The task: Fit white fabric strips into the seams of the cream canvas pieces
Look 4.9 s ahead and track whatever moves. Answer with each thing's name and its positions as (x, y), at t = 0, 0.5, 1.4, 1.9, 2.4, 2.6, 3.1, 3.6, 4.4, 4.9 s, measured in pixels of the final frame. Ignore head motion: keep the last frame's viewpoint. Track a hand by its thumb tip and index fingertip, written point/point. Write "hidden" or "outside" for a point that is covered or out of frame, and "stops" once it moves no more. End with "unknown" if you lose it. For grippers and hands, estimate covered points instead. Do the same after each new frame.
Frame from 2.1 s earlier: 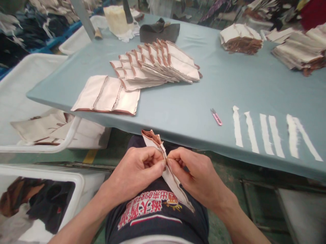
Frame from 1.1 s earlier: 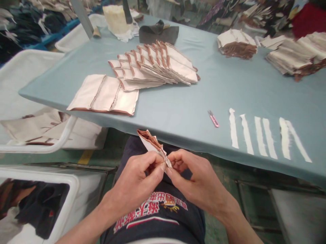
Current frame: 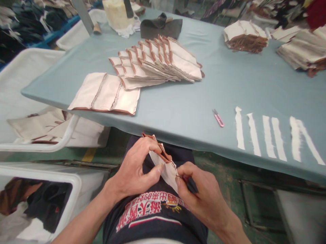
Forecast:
cream canvas piece with brown lining: (168, 170) (169, 174) (177, 179) (177, 178) (177, 176) (177, 175) (175, 176) (173, 176) (173, 178) (168, 175)
left hand: (158, 163)/(164, 158) (166, 169)/(166, 177) (174, 165)/(172, 175) (172, 156)/(165, 165) (172, 154)/(165, 164) (171, 154)/(165, 164) (170, 153)/(163, 163) (168, 153)/(162, 163) (165, 160)/(162, 167) (163, 161)/(162, 172)
right hand: (181, 178)/(177, 183) (180, 181)/(177, 184) (174, 166)/(181, 171) (174, 166)/(178, 171) (175, 164)/(176, 173) (176, 164)/(176, 174) (174, 163)/(174, 174) (172, 164)/(172, 172) (173, 159)/(174, 168) (174, 161)/(175, 168)

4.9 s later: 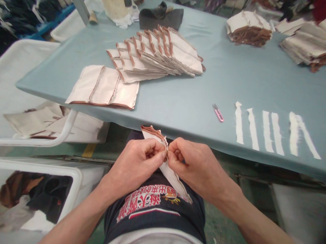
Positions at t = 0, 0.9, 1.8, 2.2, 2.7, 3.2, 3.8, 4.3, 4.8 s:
cream canvas piece with brown lining: (167, 167) (175, 170) (171, 163) (172, 162) (170, 164) (171, 167) (172, 171) (170, 170) (170, 169)
left hand: (162, 153)/(161, 164) (170, 154)/(164, 163) (162, 154)/(164, 150) (165, 158)/(164, 162) (165, 155)/(167, 164) (168, 155)/(167, 167) (171, 158)/(170, 171) (167, 156)/(167, 169) (169, 155)/(167, 168)
right hand: (173, 153)/(173, 160) (169, 153)/(176, 161) (180, 153)/(176, 161) (180, 158)/(177, 165) (175, 157)/(176, 163) (174, 157)/(176, 167) (176, 158)/(176, 169) (171, 156)/(172, 161) (170, 155)/(171, 161)

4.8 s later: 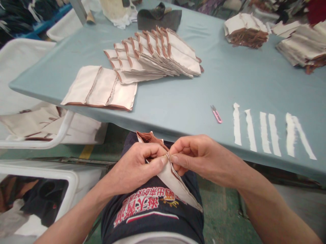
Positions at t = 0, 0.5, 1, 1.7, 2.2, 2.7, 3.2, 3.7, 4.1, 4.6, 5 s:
left hand: (167, 158)/(165, 172) (165, 158)/(165, 171) (164, 161)/(164, 173) (163, 161)/(164, 172) (164, 156)/(166, 169) (163, 157)/(164, 169) (161, 158)/(158, 169) (163, 159)/(161, 171) (164, 155)/(160, 169) (164, 152)/(160, 168) (172, 156)/(174, 164)
right hand: (168, 158)/(169, 165) (169, 159)/(170, 165) (170, 159)/(172, 169) (169, 160)/(170, 169) (167, 159)/(170, 161) (164, 160)/(169, 162) (164, 160)/(168, 163) (161, 159)/(168, 163) (163, 158)/(169, 161) (167, 153)/(170, 160) (178, 154)/(181, 163)

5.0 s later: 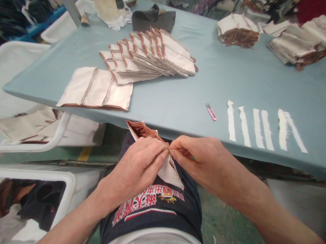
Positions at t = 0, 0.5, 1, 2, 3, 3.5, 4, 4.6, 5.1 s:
cream canvas piece with brown lining: (165, 167) (172, 170) (177, 169) (173, 166) (173, 165) (173, 165) (180, 156) (177, 147) (177, 158)
pink thread snips: (211, 113) (211, 113) (211, 113) (211, 113) (211, 113) (211, 113) (212, 111) (209, 111) (207, 141)
left hand: (165, 152)/(168, 160) (167, 150)/(168, 163) (172, 149)/(169, 163) (169, 152)/(170, 163) (170, 154)/(171, 166) (171, 154)/(167, 163) (175, 144)/(176, 155) (173, 136)/(175, 146) (173, 144)/(174, 155)
right hand: (172, 150)/(175, 159) (172, 152)/(175, 155) (177, 155)/(182, 158) (177, 157)/(177, 162) (174, 155)/(177, 159) (174, 153)/(177, 157) (214, 107)/(220, 107) (209, 109)/(212, 115) (203, 134)/(203, 141)

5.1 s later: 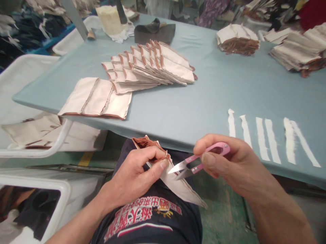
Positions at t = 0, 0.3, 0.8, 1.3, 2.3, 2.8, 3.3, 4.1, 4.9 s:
cream canvas piece with brown lining: (168, 175) (166, 183) (166, 181) (166, 184) (165, 190) (161, 189) (159, 194) (164, 188) (167, 191)
pink thread snips: (199, 159) (177, 159) (183, 155) (181, 161) (160, 156) (159, 170) (166, 175) (162, 160) (159, 166)
left hand: (165, 160)/(165, 172) (165, 167)/(164, 180) (165, 169)/(163, 182) (164, 171)/(164, 183) (161, 174)/(151, 191) (163, 176)/(152, 192) (168, 182)/(156, 196) (166, 179)/(156, 187) (168, 184)/(161, 194)
right hand: (191, 154)/(193, 159) (174, 148)/(178, 156) (183, 141)/(179, 157) (182, 142)/(179, 157) (164, 150)/(157, 148) (162, 151)/(166, 168) (167, 162)/(169, 177) (163, 157)/(164, 169) (158, 161)/(163, 169)

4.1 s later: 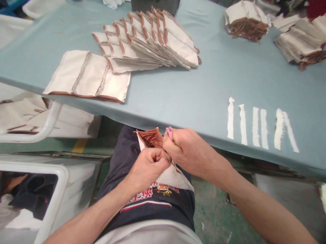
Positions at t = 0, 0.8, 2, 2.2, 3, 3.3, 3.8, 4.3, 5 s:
cream canvas piece with brown lining: (168, 169) (171, 172) (170, 170) (176, 175) (171, 175) (170, 175) (176, 175) (170, 172) (168, 162)
pink thread snips: (171, 141) (168, 147) (189, 153) (180, 146) (179, 152) (191, 168) (189, 153) (210, 161) (253, 178)
left hand: (171, 161)/(160, 168) (172, 166)/(165, 174) (175, 159)/(170, 166) (177, 165)/(171, 172) unknown
right hand: (168, 140)/(168, 152) (161, 144)/(168, 151) (184, 147)/(184, 160) (173, 136)/(182, 153) (174, 149)/(173, 163) (188, 163)/(183, 175) (184, 144)/(179, 154) unknown

